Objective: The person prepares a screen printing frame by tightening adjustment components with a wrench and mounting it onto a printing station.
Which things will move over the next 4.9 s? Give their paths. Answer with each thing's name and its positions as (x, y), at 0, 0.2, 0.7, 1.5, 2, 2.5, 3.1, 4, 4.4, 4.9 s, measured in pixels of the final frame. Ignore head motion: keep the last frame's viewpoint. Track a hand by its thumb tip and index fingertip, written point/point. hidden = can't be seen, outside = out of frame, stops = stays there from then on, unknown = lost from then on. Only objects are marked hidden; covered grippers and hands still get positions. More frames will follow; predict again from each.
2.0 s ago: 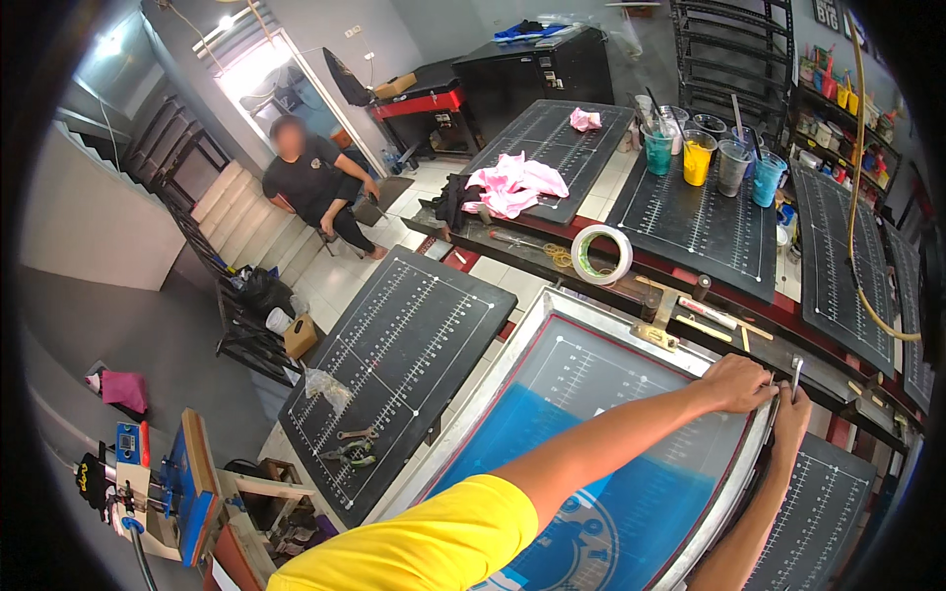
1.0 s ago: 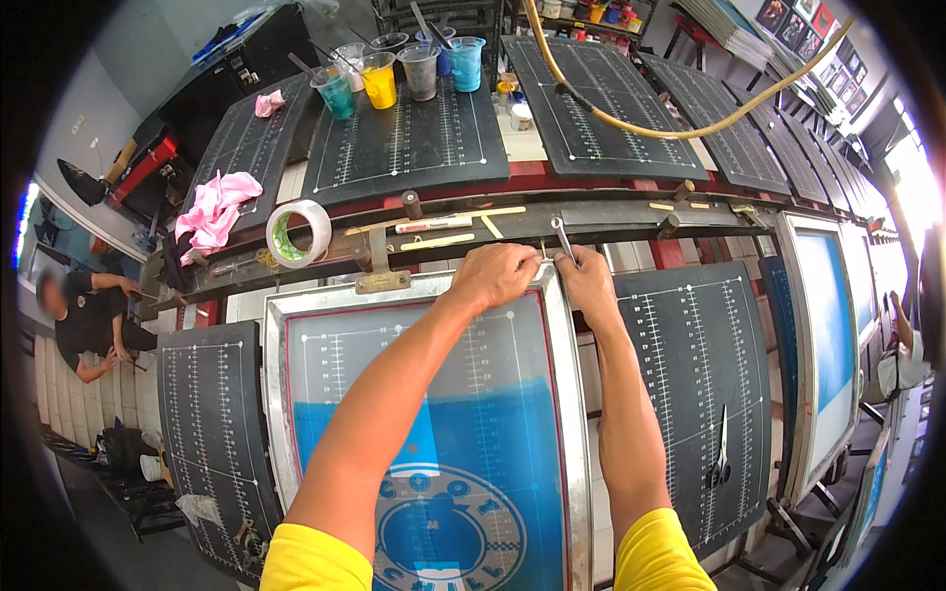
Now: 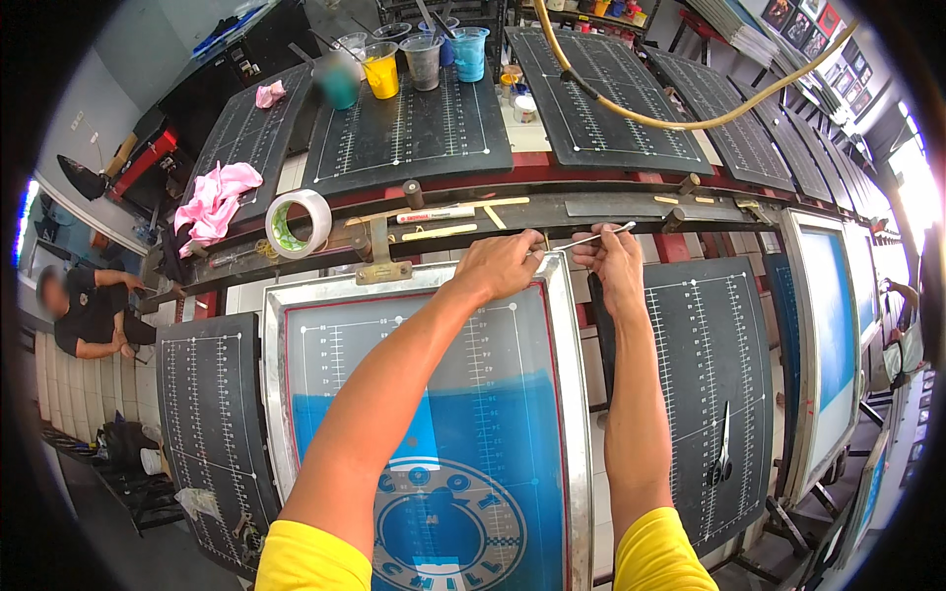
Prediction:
silver combination wrench: (594, 236) (594, 236) (556, 237) (597, 232) (602, 235) (583, 236) (593, 235) (591, 238) (590, 233) (577, 236)
right hand: (607, 226)/(594, 229) (605, 225)/(592, 229) (565, 231)/(567, 234) (607, 220)/(601, 222) (609, 222)/(601, 223) (602, 222)/(597, 229) (622, 219)/(604, 226) (621, 221)/(603, 228) (614, 217)/(597, 226) (585, 221)/(580, 226)

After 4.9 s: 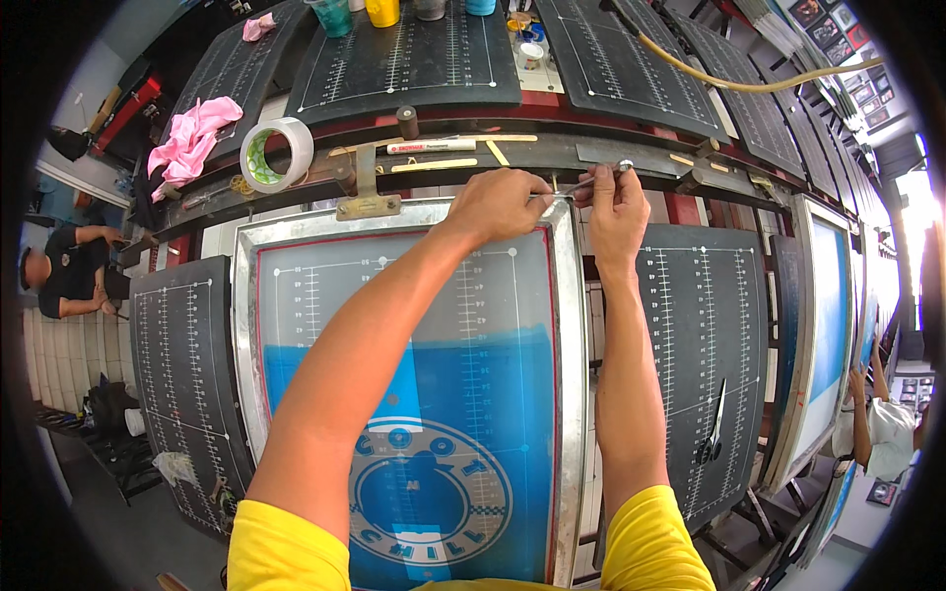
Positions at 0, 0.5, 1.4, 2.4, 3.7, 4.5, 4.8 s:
silver combination wrench: (588, 182) (582, 180) (602, 185) (596, 178) (566, 177) (555, 161) (600, 179)
right hand: (600, 166)/(593, 171) (594, 165)/(601, 176) (638, 173)/(616, 176) (634, 161)/(606, 171) (587, 142)/(574, 140) (558, 146)/(563, 129) (642, 158)/(635, 146)

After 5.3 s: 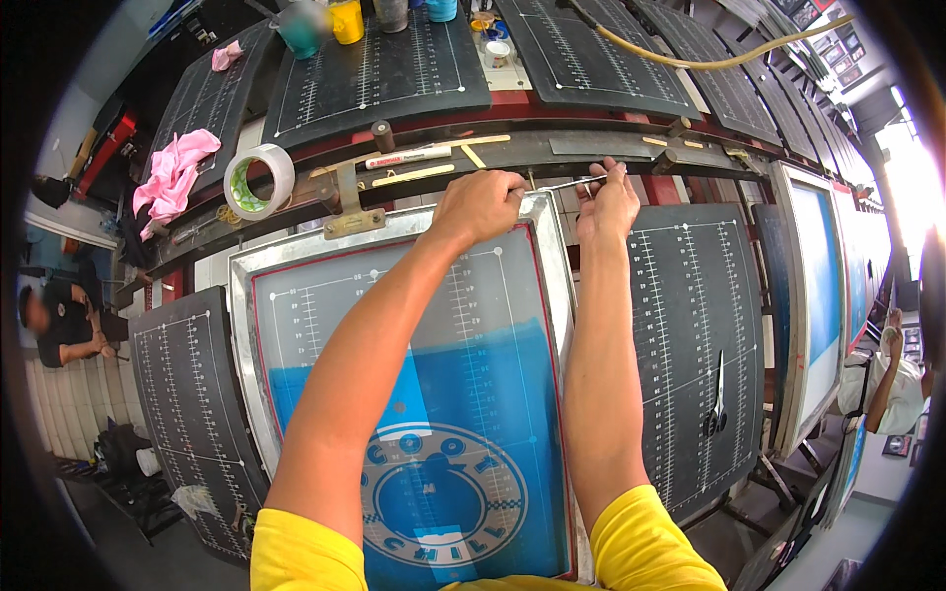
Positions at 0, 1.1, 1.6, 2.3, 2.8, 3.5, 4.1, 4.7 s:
silver combination wrench: (573, 182) (578, 176) (577, 176) (572, 176) (567, 172) (564, 182) (556, 184) (662, 286)
left hand: (518, 194)/(520, 191) (539, 212)/(519, 185) (541, 215)/(523, 187) (543, 214)/(525, 185) (543, 214)/(524, 187) (538, 214)/(529, 187) (525, 215)/(528, 187) (505, 196)/(503, 179)
right hand: (620, 164)/(605, 158) (632, 154)/(592, 160) (630, 154)/(590, 164) (624, 147)/(584, 166) (613, 140)/(575, 160) (613, 140)/(584, 164) (596, 139)/(565, 165) (654, 286)/(659, 282)

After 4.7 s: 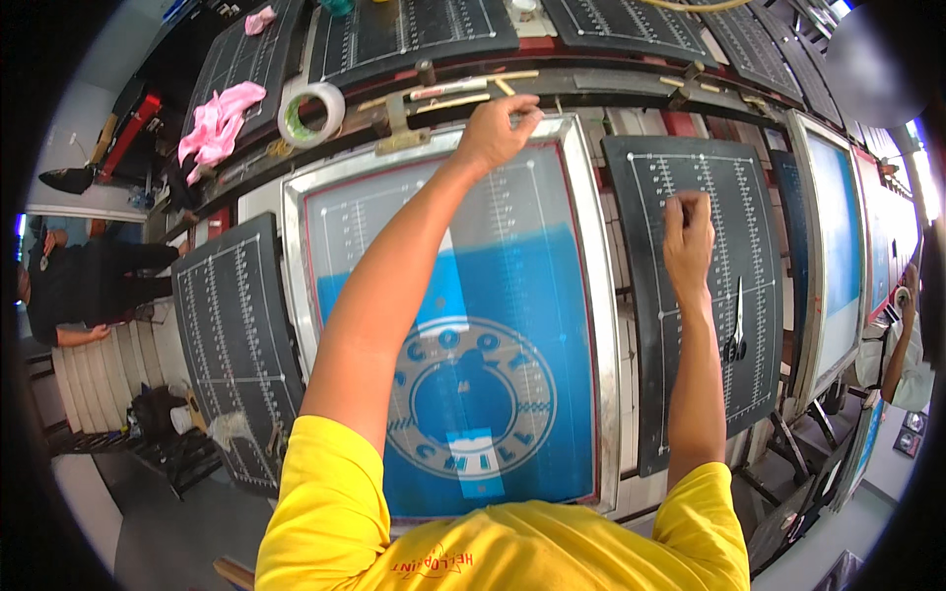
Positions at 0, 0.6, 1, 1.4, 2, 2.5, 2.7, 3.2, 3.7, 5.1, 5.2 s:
silver combination wrench: (681, 205) (694, 317) stops
aluminium printing screen with blue mesh and round logo: (449, 318) (449, 318) (468, 320) (469, 320) (467, 309) stops
left hand: (538, 119)/(536, 106) (326, 435)/(318, 416) (337, 446)/(349, 444) (335, 442)/(349, 438) (337, 438)/(345, 425) (342, 451)/(351, 442) (342, 453)/(352, 446) stops
right hand: (673, 200)/(677, 198) (669, 332)/(673, 318) (627, 422)/(628, 404) (629, 417)/(627, 403) (627, 418)/(624, 406) (627, 423)/(621, 428) (626, 423)/(622, 430) (628, 422)/(623, 422) (629, 422)/(625, 419) (622, 417)/(620, 406) (620, 410)/(622, 389)

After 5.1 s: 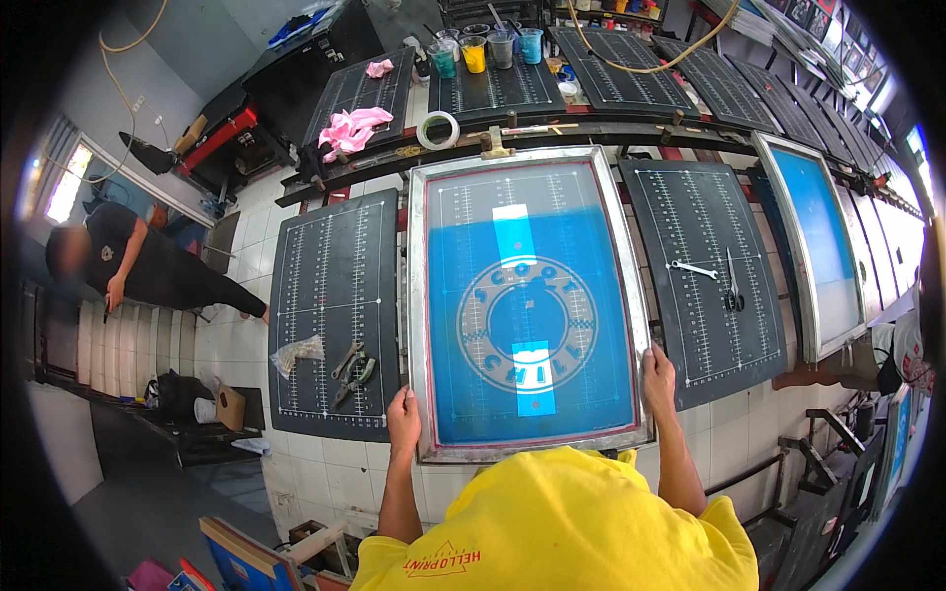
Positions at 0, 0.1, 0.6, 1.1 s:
left hand: (411, 391)/(411, 386) (412, 392)/(412, 388) (410, 397)/(412, 389) (410, 406)/(414, 408)
right hand: (651, 351)/(649, 350) (649, 343)/(648, 334) stops

